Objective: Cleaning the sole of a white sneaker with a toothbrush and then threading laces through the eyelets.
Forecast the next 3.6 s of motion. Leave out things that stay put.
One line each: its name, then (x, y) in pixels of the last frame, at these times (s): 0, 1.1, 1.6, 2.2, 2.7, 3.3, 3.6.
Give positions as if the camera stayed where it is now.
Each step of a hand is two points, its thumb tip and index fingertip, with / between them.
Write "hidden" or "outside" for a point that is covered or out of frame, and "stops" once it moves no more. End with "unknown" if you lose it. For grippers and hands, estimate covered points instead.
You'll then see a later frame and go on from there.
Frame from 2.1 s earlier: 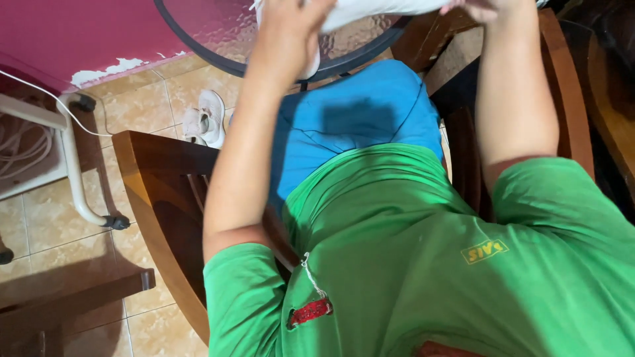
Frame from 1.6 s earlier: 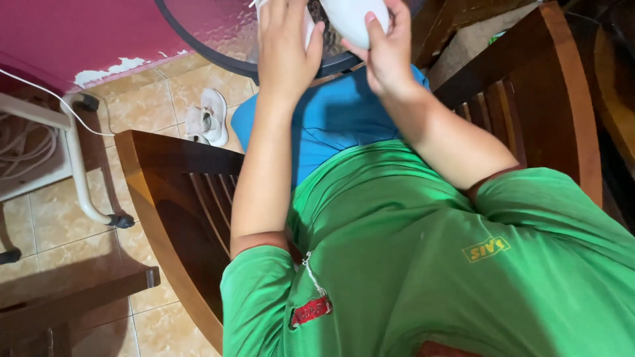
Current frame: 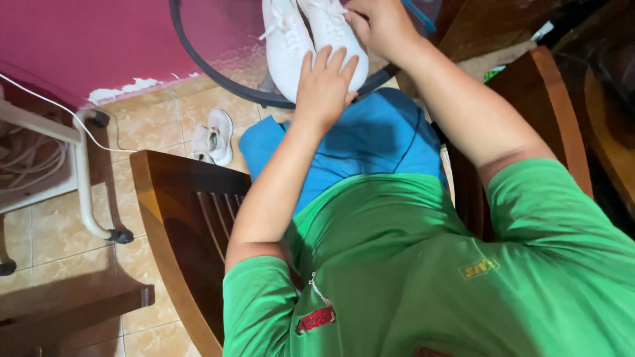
white sneaker: (332, 28) (336, 48) (334, 51) (342, 51) (342, 52) (345, 62) (341, 62)
white sneaker: (285, 36) (286, 51) (289, 56) (269, 45) stops
white shoelace: hidden (337, 36) (339, 33) (353, 29) (360, 35) (338, 46) (334, 47)
left hand: (354, 93)/(355, 54) (322, 110)/(320, 91) (326, 114)/(322, 95) (319, 35)/(340, 5) (323, 17)/(329, 23) (334, 57)/(335, 46) (326, 39)/(320, 40)

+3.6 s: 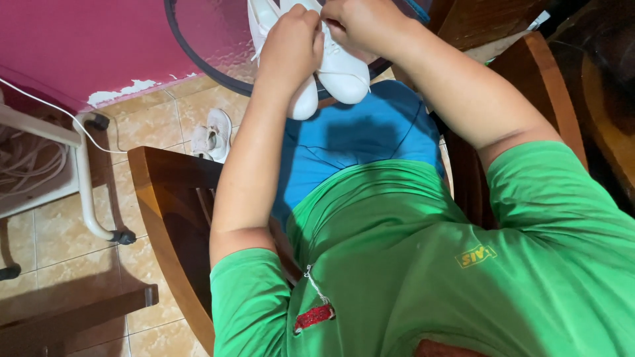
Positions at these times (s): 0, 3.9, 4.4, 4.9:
left hand: (319, 32)/(313, 33) (334, 44)/(334, 32) (315, 39)/(312, 35) (333, 25)/(329, 24)
right hand: (329, 20)/(332, 24) (342, 31)/(339, 32) unknown

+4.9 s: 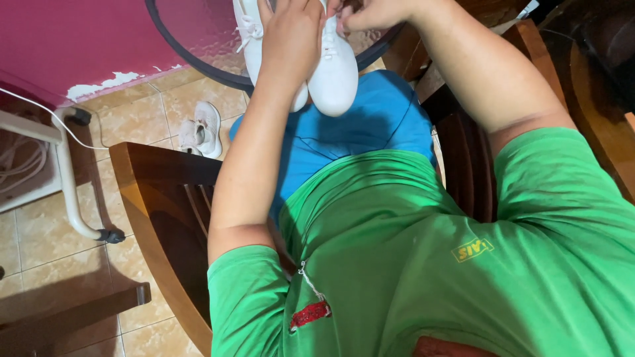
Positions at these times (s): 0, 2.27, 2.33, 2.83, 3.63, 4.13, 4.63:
white shoelace: (329, 34) (338, 32) (334, 34) (335, 29) (330, 50) (323, 53) (327, 47)
left hand: (324, 14)/(320, 13) (328, 24)/(322, 24) (319, 24)/(314, 25) (297, 70)/(301, 74) (308, 33)/(326, 26) (302, 40)/(321, 42) (310, 41)/(324, 38)
right hand: (341, 24)/(327, 16) (341, 10)/(337, 23) (342, 12)/(338, 24) (350, 10)/(351, 22) (338, 31)/(331, 29) (328, 49)/(331, 45) (341, 35)/(340, 35)

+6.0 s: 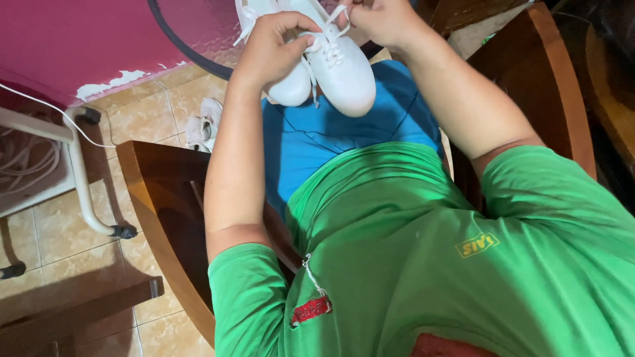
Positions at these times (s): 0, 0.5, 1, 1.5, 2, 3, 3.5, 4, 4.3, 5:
white shoelace: (331, 36) (332, 35) (332, 33) (324, 42) (332, 37) (338, 42) (333, 40) (326, 38) (339, 41) (324, 48)
left hand: (313, 36)/(319, 31) (311, 36)/(319, 36) (312, 33)/(320, 28) (314, 35)/(322, 28) (328, 47)/(325, 39) (329, 46)/(325, 36) (318, 41)/(313, 30) (293, 34)/(291, 35) (332, 43)/(330, 38) (268, 44)/(268, 22)

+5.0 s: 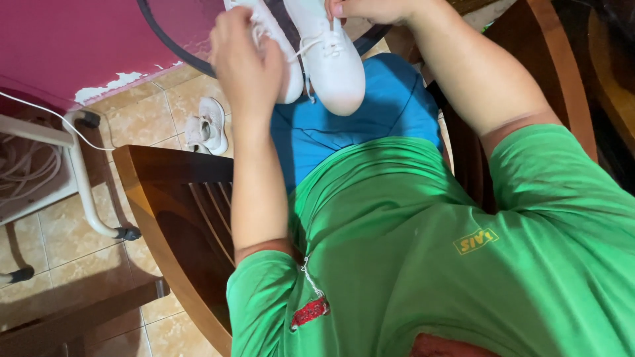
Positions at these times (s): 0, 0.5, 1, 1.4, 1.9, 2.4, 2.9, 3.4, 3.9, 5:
white shoelace: (319, 43) (327, 47) (320, 47) (323, 38) (325, 32) (323, 39) (325, 37) (335, 36) stops
left hand: (262, 40)/(261, 19) (310, 31)/(316, 33) (312, 38)/(323, 32) (313, 28)/(320, 27) (311, 31)/(317, 29) (313, 31)/(318, 28) (309, 34)/(315, 30) (306, 39)/(315, 36) (307, 35)/(315, 25) (322, 42)/(325, 36)
right hand: (332, 17)/(328, 21) (332, 27)/(324, 29) (332, 35)/(329, 37) (334, 30)/(320, 11) (350, 7)/outside (334, 12)/(330, 13) (346, 30)/(327, 18) outside (359, 6)/outside (339, 18)/(320, 13)

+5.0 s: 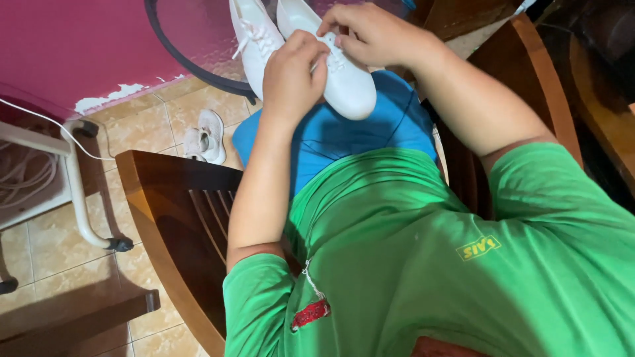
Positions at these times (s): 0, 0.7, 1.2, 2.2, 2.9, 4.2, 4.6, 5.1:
white shoelace: (333, 54) (338, 61) (342, 62) (327, 47) (335, 51) (323, 69) (325, 66) (323, 62)
left hand: (324, 58)/(327, 53) (323, 56)/(324, 56) (337, 67)/(333, 60) (294, 38)/(302, 41) (319, 48)/(313, 50) (313, 55)/(314, 47) (316, 59)/(327, 52) (315, 54)/(322, 47)
right hand: (340, 38)/(322, 32) (342, 47)/(340, 52) (340, 51)/(339, 53) (345, 35)/(341, 39) (342, 39)/(339, 43) (333, 57)/(323, 55) (345, 44)/(343, 45) (330, 53)/(321, 45)

